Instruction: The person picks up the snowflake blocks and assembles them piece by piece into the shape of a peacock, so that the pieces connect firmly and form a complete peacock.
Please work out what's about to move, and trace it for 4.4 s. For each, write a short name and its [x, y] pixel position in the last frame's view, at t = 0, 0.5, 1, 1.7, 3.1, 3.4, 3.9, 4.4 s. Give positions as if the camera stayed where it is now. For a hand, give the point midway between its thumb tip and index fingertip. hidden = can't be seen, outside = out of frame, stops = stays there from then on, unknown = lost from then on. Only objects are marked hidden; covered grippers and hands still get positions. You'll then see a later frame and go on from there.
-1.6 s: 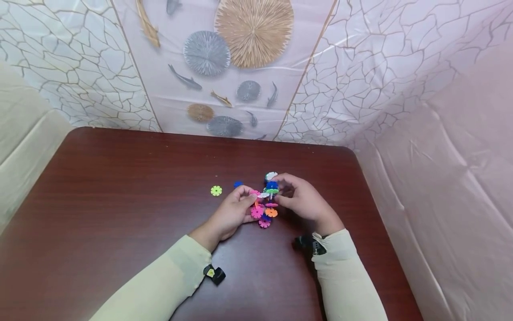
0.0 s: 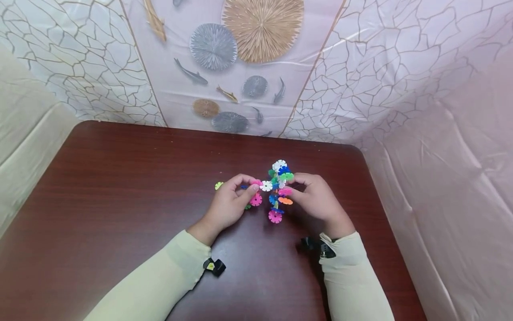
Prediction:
large multicolored snowflake block assembly: [280, 190] [280, 189] [281, 190] [278, 190] [283, 193] [288, 196] [293, 197] [293, 198]
small pink, orange and white block cluster: [258, 192] [258, 190] [258, 190] [258, 191] [263, 190] [274, 192] [286, 192] [289, 190]
left hand: [264, 185] [264, 184] [264, 184] [265, 185] [274, 176] [282, 179] [286, 180] [284, 177]
right hand: [284, 188] [286, 187] [287, 189] [284, 188] [293, 188] [303, 186] [306, 186] [308, 187]

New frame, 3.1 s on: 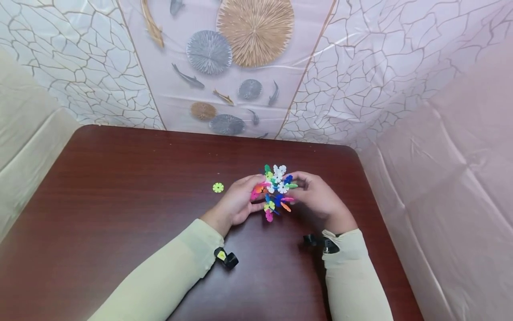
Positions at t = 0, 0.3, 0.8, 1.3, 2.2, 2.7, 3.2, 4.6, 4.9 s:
large multicolored snowflake block assembly: [277, 192] [283, 195] stops
small pink, orange and white block cluster: [260, 190] [270, 192] [282, 192] stops
dark green snowflake block: hidden [218, 210] [218, 210] [218, 210] [219, 214] [227, 185] [231, 182] [222, 175] [222, 175]
light green snowflake block: hidden hidden hidden hidden [241, 206] [239, 202] [241, 184] [227, 181] [226, 182]
left hand: [270, 175] [277, 178] [282, 180] [279, 176] [226, 213] [233, 185] [236, 181] [228, 173] [228, 176]
right hand: [289, 187] [298, 186] [302, 185] [304, 187] [244, 205] [244, 200] [249, 181] [233, 205] [237, 207]

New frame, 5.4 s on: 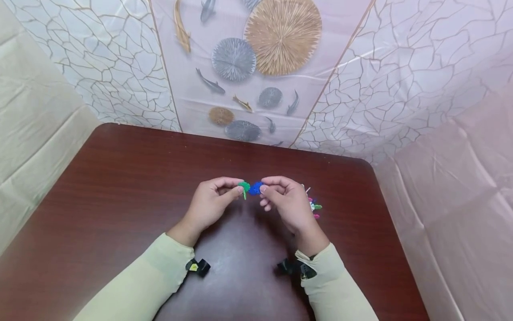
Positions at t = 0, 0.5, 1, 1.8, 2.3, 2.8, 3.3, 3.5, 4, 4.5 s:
dark green snowflake block: [244, 186] [248, 190] [247, 186] [235, 177] [234, 179] [236, 180] [234, 181] [232, 182] [228, 184] [218, 175]
light green snowflake block: [244, 194] [247, 198] [244, 194] [230, 188] hidden hidden hidden hidden [228, 189] [219, 182]
blue snowflake block: [256, 187] [256, 190] [253, 188] [242, 183] [239, 185] [239, 185] hidden hidden hidden hidden
blue snowflake block: [252, 192] hidden hidden [251, 190] [247, 191] [237, 172] [234, 174] [232, 174] [228, 171] [217, 167]
left hand: [250, 186] [253, 189] [251, 183] [240, 178] [238, 179] [240, 181] [239, 182] [237, 180] [234, 173] [222, 167]
right hand: [266, 185] [263, 188] [261, 186] [257, 185] [256, 186] [244, 173] [240, 174] [239, 175] [234, 171] [238, 185]

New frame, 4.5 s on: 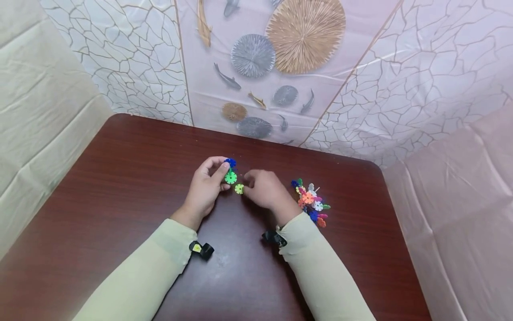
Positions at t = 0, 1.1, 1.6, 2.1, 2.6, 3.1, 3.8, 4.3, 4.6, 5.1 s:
large multicolored snowflake block assembly: [311, 202] [311, 202] [311, 202] [311, 202] [311, 208] [309, 204] [295, 206] [284, 214] [279, 222] [280, 220]
small pink, orange and white block cluster: [307, 198] [307, 198] [307, 198] [307, 198] [306, 199] [308, 197] [298, 209] [295, 213] [295, 217] [293, 223]
dark green snowflake block: [230, 171] [239, 177] [240, 177] [242, 178] [239, 179] [241, 180] hidden hidden hidden hidden
light green snowflake block: [231, 178] [239, 185] [240, 184] [241, 185] [239, 186] [240, 188] stops
blue snowflake block: [230, 163] [240, 170] [241, 170] [241, 171] [239, 171] [241, 172] stops
yellow snowflake block: [239, 189] [251, 169] [251, 170] [250, 172] [249, 172] [249, 175] stops
left hand: [235, 163] [244, 168] [245, 168] [246, 170] [245, 172] stops
right hand: [248, 181] [259, 168] [260, 169] [257, 171] [300, 179] [313, 202] [301, 212] [287, 219] [281, 223] [291, 205]

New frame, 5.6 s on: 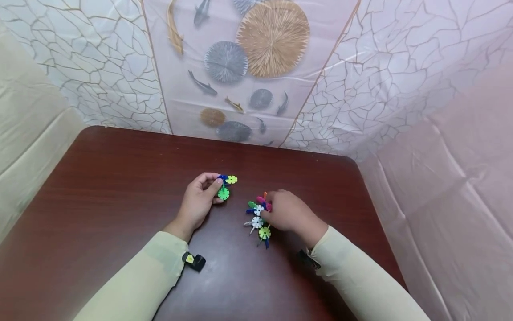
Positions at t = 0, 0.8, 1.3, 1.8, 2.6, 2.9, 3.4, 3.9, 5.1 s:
large multicolored snowflake block assembly: [261, 219] [262, 223] [261, 197] stops
light green snowflake block: [224, 193] [224, 196] [230, 198] [234, 202] stops
blue snowflake block: [223, 178] [223, 180] [229, 183] [235, 188] stops
yellow snowflake block: [232, 179] [232, 181] [238, 184] [243, 190] stops
left hand: [228, 179] [229, 181] [234, 184] [241, 188] stops
right hand: [270, 209] [273, 216] [269, 192] [266, 192] stops

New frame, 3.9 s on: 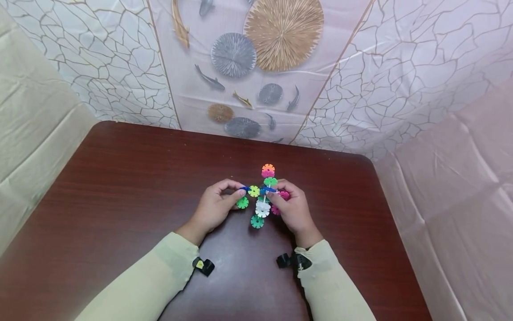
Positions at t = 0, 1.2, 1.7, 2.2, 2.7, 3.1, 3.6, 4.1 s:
left hand: [251, 190] [250, 188] [251, 190] [250, 188] [251, 189] [252, 189] [250, 196] [249, 201]

